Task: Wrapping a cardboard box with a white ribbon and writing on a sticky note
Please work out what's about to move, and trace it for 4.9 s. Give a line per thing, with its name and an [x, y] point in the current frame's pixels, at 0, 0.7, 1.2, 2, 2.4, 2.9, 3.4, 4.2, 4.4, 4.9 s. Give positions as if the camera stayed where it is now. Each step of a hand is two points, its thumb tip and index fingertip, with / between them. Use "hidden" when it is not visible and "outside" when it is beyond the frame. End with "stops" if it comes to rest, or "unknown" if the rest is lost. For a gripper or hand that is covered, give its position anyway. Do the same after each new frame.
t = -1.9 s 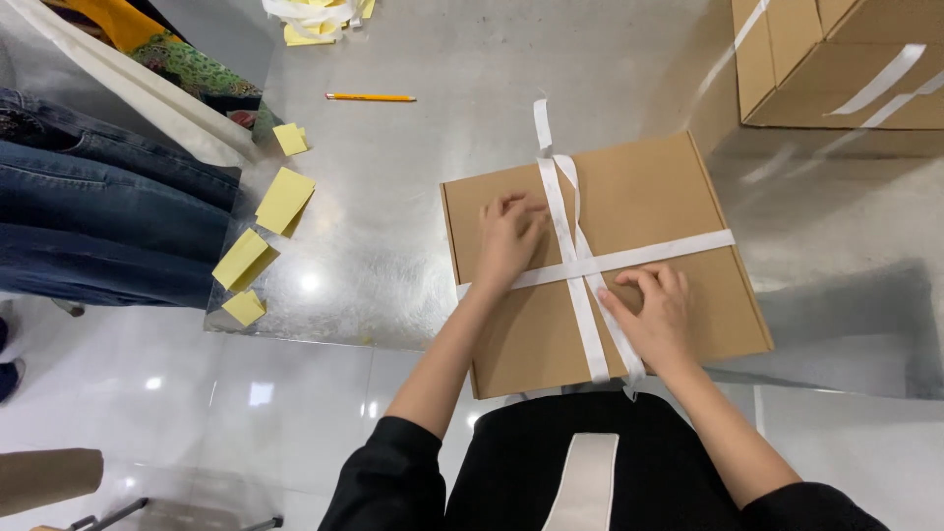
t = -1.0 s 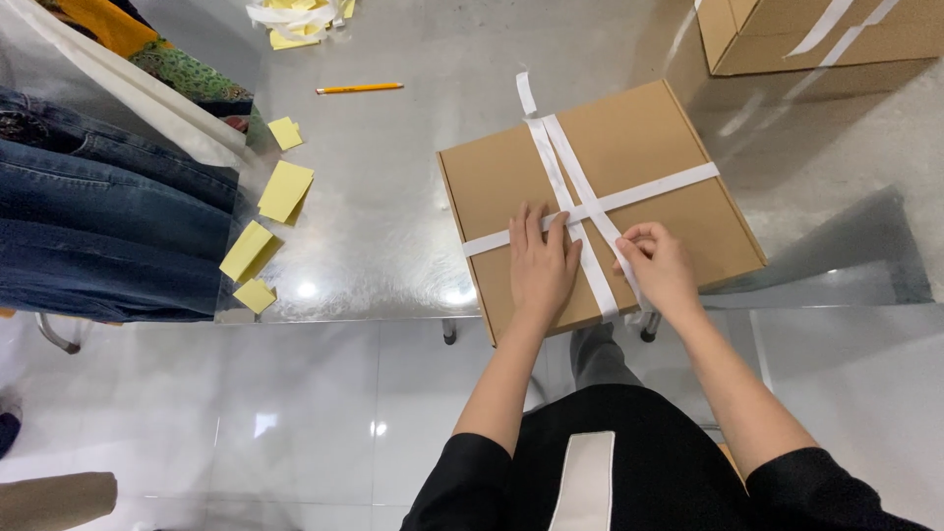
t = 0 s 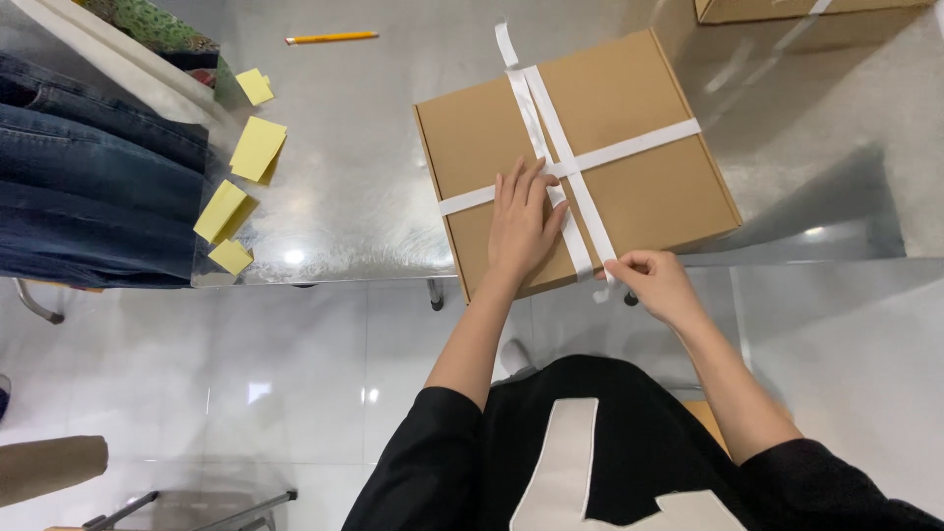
left hand: [566, 204]/[555, 185] [575, 211]/[562, 178] [570, 195]/[542, 173] [586, 188]/[562, 199] [593, 216]/[576, 217] [597, 231]/[593, 239] [600, 190]/[577, 208] [591, 194]/[595, 211] [587, 197]/[594, 214] [547, 199]/[549, 217]
right hand: [602, 265]/[606, 279] [608, 287]/[609, 295] [633, 245]/[631, 260] [539, 66]/[511, 60] [519, 71]/[530, 85] [506, 52]/[519, 48] [510, 46]/[522, 43] [507, 45]/[519, 39] [507, 46]/[520, 41] outside

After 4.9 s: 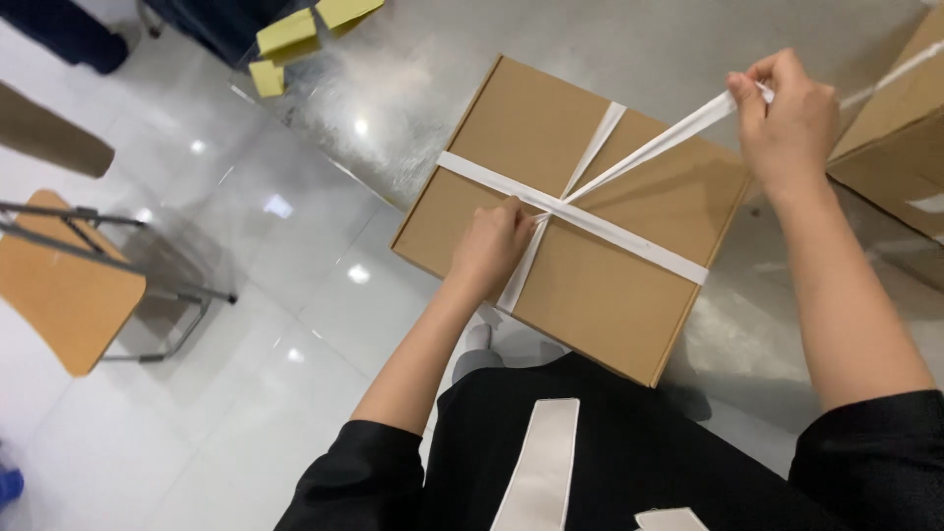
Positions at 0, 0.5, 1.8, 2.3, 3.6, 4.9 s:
flat brown cardboard box: [572, 215] [590, 207] [587, 211] [586, 208] [597, 205] [597, 205]
white ribbon: [565, 205] [583, 210] [578, 213] [572, 209] [584, 202] [585, 207]
left hand: [521, 219]/[512, 234] [551, 195]/[539, 200] [555, 206]/[546, 201] [553, 203]/[543, 197] [606, 172]/[600, 181] [596, 198]/[611, 193]
right hand: [735, 73]/[752, 82] [789, 258]/[795, 274] [588, 243]/[603, 249] [601, 258]/[597, 265] [622, 171]/[617, 206] [598, 195]/[588, 189]

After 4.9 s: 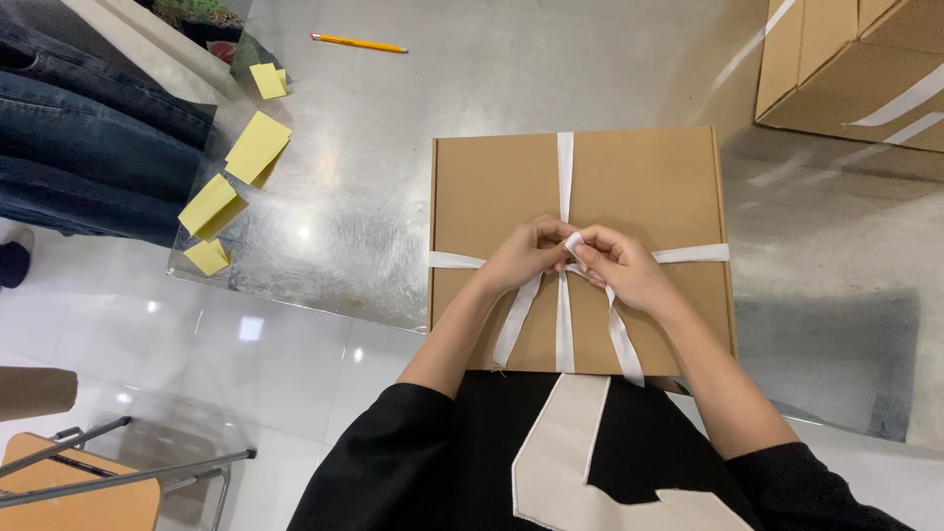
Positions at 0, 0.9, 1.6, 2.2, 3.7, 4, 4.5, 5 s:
left hand: [573, 247]/[585, 236] [592, 250]/[596, 245] [585, 267]/[573, 254] [573, 259]/[583, 259] [632, 305]/[639, 298] [575, 259]/[582, 221] [528, 292]/[527, 288] [548, 276]/[568, 247]
right hand: [576, 248]/[563, 245] [575, 260]/[568, 236] [599, 257]/[611, 223] [598, 253]/[594, 232] [532, 244]/[516, 225] [618, 274]/[624, 258] [616, 234]/[611, 224] [632, 256]/[627, 246]

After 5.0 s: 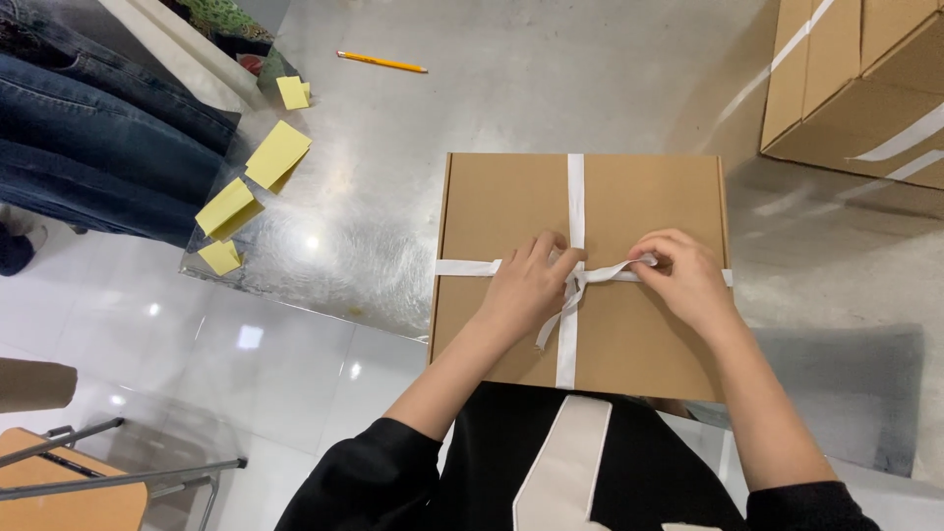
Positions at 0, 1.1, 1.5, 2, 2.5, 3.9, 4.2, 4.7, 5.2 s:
flat brown cardboard box: [581, 271] [581, 271] [581, 271] [581, 271] [581, 271] [581, 271] [582, 269] [565, 214] [557, 221]
white ribbon: [580, 274] [585, 264] [581, 277] [580, 277] [580, 277] [545, 216] stops
left hand: [553, 286]/[575, 258] [606, 249]/[591, 259] [636, 305]/[634, 272] [560, 286]/[559, 269] [559, 287]/[554, 283] [539, 254]/[534, 243] [456, 235]/[447, 220] [418, 174]/[424, 171] [352, 194]/[358, 191]
right hand: [636, 270]/[631, 260] [625, 252]/[624, 240] [657, 281]/[652, 259] [603, 300]/[612, 285] [628, 291]/[633, 277] [649, 224]/[657, 209] [680, 230]/[681, 225] [641, 172]/[642, 176] [437, 139]/[430, 128]

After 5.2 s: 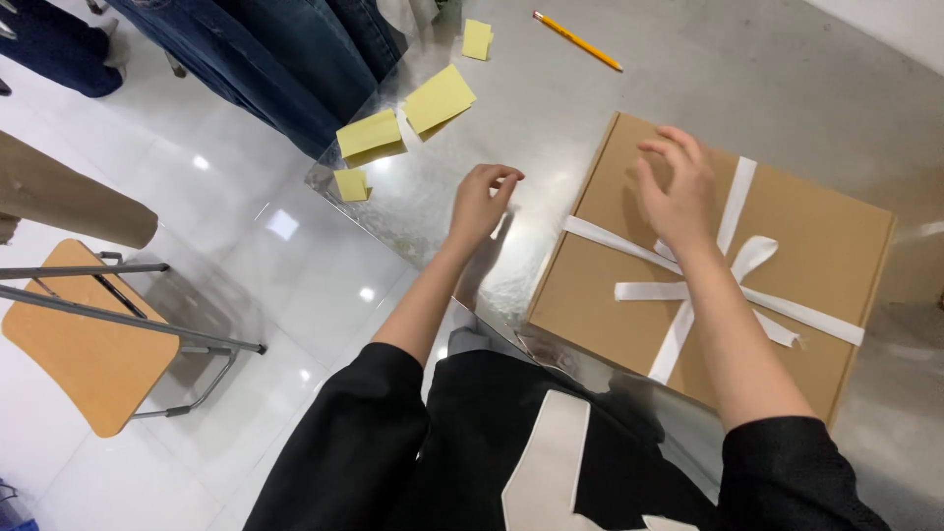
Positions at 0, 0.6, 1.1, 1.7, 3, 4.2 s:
yellow pencil: [578, 41] [569, 36] [555, 63] [471, 64] [762, 233] outside
yellow sticky note: [438, 99] [438, 99] [447, 102] [441, 101] [767, 221] [768, 377]
left hand: [516, 176]/[521, 175] [397, 87]/[410, 81] [430, 105]/[430, 84] [432, 101]/[435, 85] [746, 244]/[743, 201] [720, 336]/[752, 327]
right hand: [642, 163]/[641, 149] [567, 62]/[569, 34] [558, 92]/[564, 83] [458, 89]/[461, 73] [726, 236]/[736, 234] outside/[911, 448]

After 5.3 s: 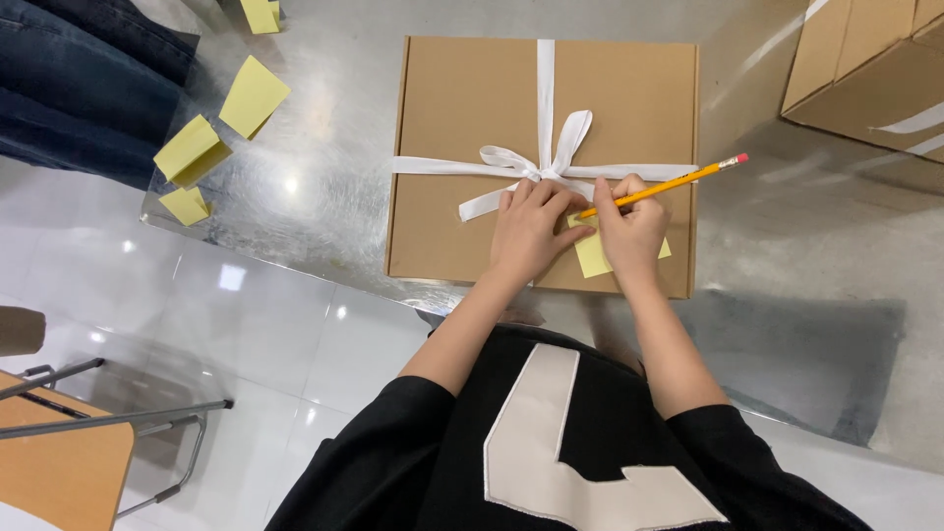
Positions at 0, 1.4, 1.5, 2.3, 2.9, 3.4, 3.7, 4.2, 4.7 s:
yellow pencil: [661, 187] [676, 188] [682, 188] [684, 179] [692, 178] [697, 175] [711, 178] stops
right hand: [601, 180]/[607, 207] [622, 181]/[619, 209] [625, 180]/[621, 208] [622, 177]/[624, 206] [632, 174]/[630, 202] [640, 173]/[636, 200] [653, 170]/[649, 197] stops

